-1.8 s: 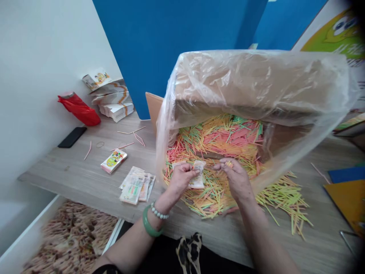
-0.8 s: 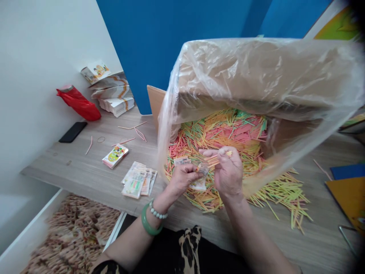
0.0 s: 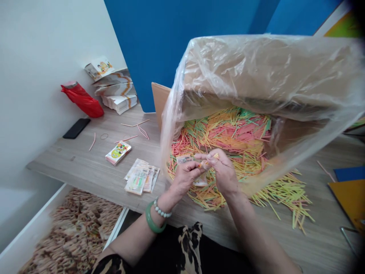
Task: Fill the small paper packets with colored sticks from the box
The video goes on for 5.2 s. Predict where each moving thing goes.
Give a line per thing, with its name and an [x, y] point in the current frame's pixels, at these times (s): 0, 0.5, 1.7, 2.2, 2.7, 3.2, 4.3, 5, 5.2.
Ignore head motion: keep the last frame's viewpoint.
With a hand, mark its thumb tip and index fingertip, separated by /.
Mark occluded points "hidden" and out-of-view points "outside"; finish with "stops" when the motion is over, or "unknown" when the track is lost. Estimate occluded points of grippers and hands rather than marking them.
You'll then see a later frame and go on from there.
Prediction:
small printed packet: [202, 166] [198, 165] [143, 178] stops
small printed packet: hidden hidden [187, 165] [194, 163] [185, 165] stops
bunch of orange and yellow sticks: [208, 161] [198, 165] hidden hidden hidden hidden hidden hidden hidden
left hand: [208, 168]/[205, 174] [197, 162]/[200, 166] [145, 166]/[150, 171] [162, 169]/[161, 162] [188, 168]/[187, 163] [189, 170]/[186, 170] [187, 170]/[186, 168] stops
right hand: [208, 155]/[210, 159] [203, 168]/[200, 160] [188, 169]/[194, 168] [195, 167]/[194, 167] [218, 173]/[221, 168] [210, 161]/[209, 158] [217, 170]/[213, 170] [214, 167]/[210, 165] [219, 163]/[214, 156]

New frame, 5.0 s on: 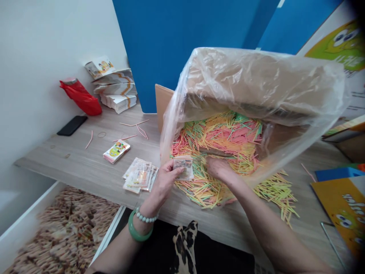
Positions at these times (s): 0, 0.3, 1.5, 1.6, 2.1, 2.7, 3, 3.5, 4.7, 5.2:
small printed packet: [182, 166] [184, 165] [185, 165] [184, 165] [211, 169] [202, 154] [198, 164] [193, 161] [198, 166] [197, 165]
bunch of green, yellow and pink sticks: hidden [220, 155] [224, 156] [224, 156] [220, 159] [214, 163] [211, 165] [209, 167] [216, 157] [217, 156]
left hand: [186, 167]/[186, 164] [187, 167]/[187, 165] [188, 168]/[187, 166] [188, 168]/[187, 166] [209, 172]/[212, 175] [203, 157]/[204, 153] [200, 165]/[202, 165] [197, 161]/[195, 162] [200, 166]/[200, 170] [199, 165]/[196, 171]
right hand: [212, 166]/[207, 165] [216, 162]/[211, 155] [218, 159]/[217, 160] [217, 158]/[216, 159] [204, 166]/[204, 166] [207, 163]/[207, 164] [204, 167]/[204, 166] [204, 168]/[203, 168] [211, 158]/[210, 153] [213, 156]/[214, 154]

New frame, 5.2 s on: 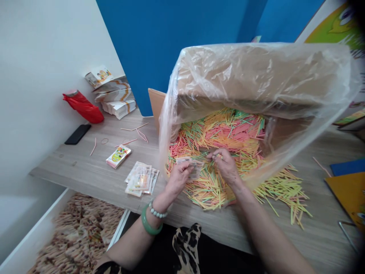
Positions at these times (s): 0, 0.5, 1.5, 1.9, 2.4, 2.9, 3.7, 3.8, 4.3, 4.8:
small printed packet: [195, 167] [195, 166] [200, 170] [199, 170] [200, 170] [201, 170] [196, 163] [194, 163] [194, 165] [148, 173]
bunch of green, yellow and pink sticks: [216, 157] [215, 149] [210, 160] [208, 160] [205, 160] [204, 161] [198, 160] hidden hidden hidden
left hand: [197, 167]/[195, 173] [198, 169]/[190, 176] [205, 176]/[198, 180] [204, 173]/[195, 179] [203, 174]/[196, 181] [203, 178]/[195, 183] [200, 166]/[198, 174] [196, 162]/[198, 170] [192, 165]/[197, 166] [153, 167]/[157, 165]
right hand: [212, 156]/[213, 155] [212, 147]/[214, 146] [211, 152]/[212, 153] [208, 153]/[211, 153] [204, 150]/[205, 151] [201, 150]/[202, 154] [194, 156]/[194, 162] [193, 159]/[191, 161] [193, 168]/[196, 173] [188, 175]/[188, 176]

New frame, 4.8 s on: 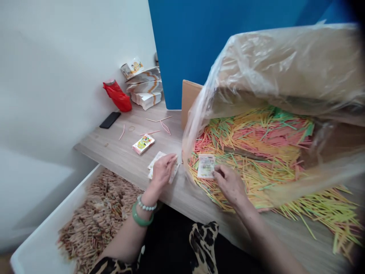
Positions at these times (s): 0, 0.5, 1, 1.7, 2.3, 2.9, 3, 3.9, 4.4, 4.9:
small printed packet: [207, 165] [209, 163] [224, 159] [206, 167] [233, 218] [228, 211] [223, 207] [213, 207] [212, 193] [226, 206]
left hand: [176, 157]/[179, 156] [171, 155]/[165, 147] [228, 159]/[225, 156] [219, 174]/[217, 170] [230, 220]/[227, 226] [223, 212]/[220, 217] [222, 207]/[221, 215] [203, 202]/[212, 206] [204, 189]/[215, 192] [214, 202]/[221, 208]
right hand: [210, 171]/[209, 173] [219, 166]/[215, 169] [238, 160]/[236, 164] [233, 183]/[245, 181] [237, 174]/[236, 175] [235, 177]/[238, 174] [237, 178]/[238, 174] [255, 195]/[254, 200] [265, 192]/[262, 197] [250, 176]/[258, 176]

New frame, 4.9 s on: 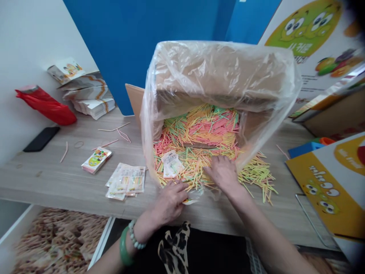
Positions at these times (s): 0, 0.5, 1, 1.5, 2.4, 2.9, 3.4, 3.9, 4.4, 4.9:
small printed packet: [190, 199] [196, 185] [200, 163] [218, 166] [206, 161] [198, 152] [197, 154] [196, 156] [197, 159] [196, 155]
bunch of yellow and orange sticks: hidden hidden [207, 154] [206, 155] [205, 156] [208, 155] [212, 152] [219, 150] [222, 141] [201, 150]
left hand: [181, 199]/[188, 202] [190, 182]/[195, 185] [198, 166]/[200, 170] [214, 162]/[214, 166] [199, 159]/[202, 161] [198, 154]/[199, 157] [200, 159]/[197, 163] [198, 160]/[190, 166] [199, 164]/[191, 168] [200, 162]/[193, 168]
right hand: [207, 165]/[212, 163] [212, 157]/[209, 156] [209, 160]/[208, 160] unknown

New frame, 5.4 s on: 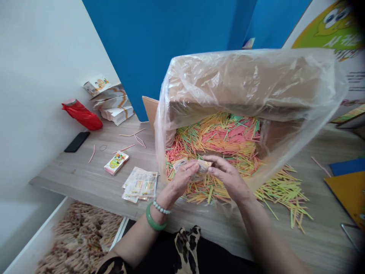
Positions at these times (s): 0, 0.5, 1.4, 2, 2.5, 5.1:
small printed packet: [202, 166] [193, 181] [146, 183] [140, 182] stops
small printed packet: hidden hidden [183, 171] [186, 167] [189, 167] [230, 175]
left hand: [201, 165]/[206, 169] [195, 177]/[201, 177] [146, 176]/[144, 169] [147, 187]/[146, 175] [183, 169]/[184, 165] [227, 176]/[227, 182]
right hand: [206, 167]/[202, 160] [195, 182]/[194, 183] [194, 174]/[196, 174] [195, 164]/[193, 169] [198, 163]/[195, 167] [215, 167]/[213, 160]

